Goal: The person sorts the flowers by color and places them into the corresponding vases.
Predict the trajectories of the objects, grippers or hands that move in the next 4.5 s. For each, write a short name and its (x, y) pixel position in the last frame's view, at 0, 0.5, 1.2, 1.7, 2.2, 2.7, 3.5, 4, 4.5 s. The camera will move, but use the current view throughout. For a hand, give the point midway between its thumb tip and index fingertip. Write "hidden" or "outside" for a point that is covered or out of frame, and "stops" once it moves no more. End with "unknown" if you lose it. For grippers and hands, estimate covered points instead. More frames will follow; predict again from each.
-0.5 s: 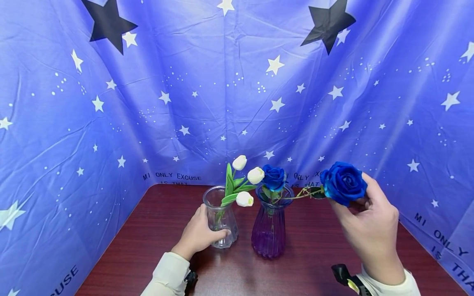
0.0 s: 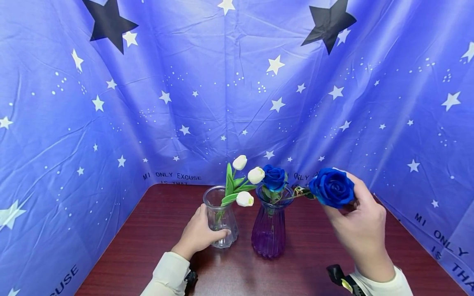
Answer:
blue rose: (332, 187) (322, 190) (316, 191) (309, 191) (303, 193) (302, 200) (298, 200) (295, 196) (296, 196)
right hand: (334, 186) (325, 186) (318, 186) (313, 188) (307, 190) (309, 193) (303, 201) stops

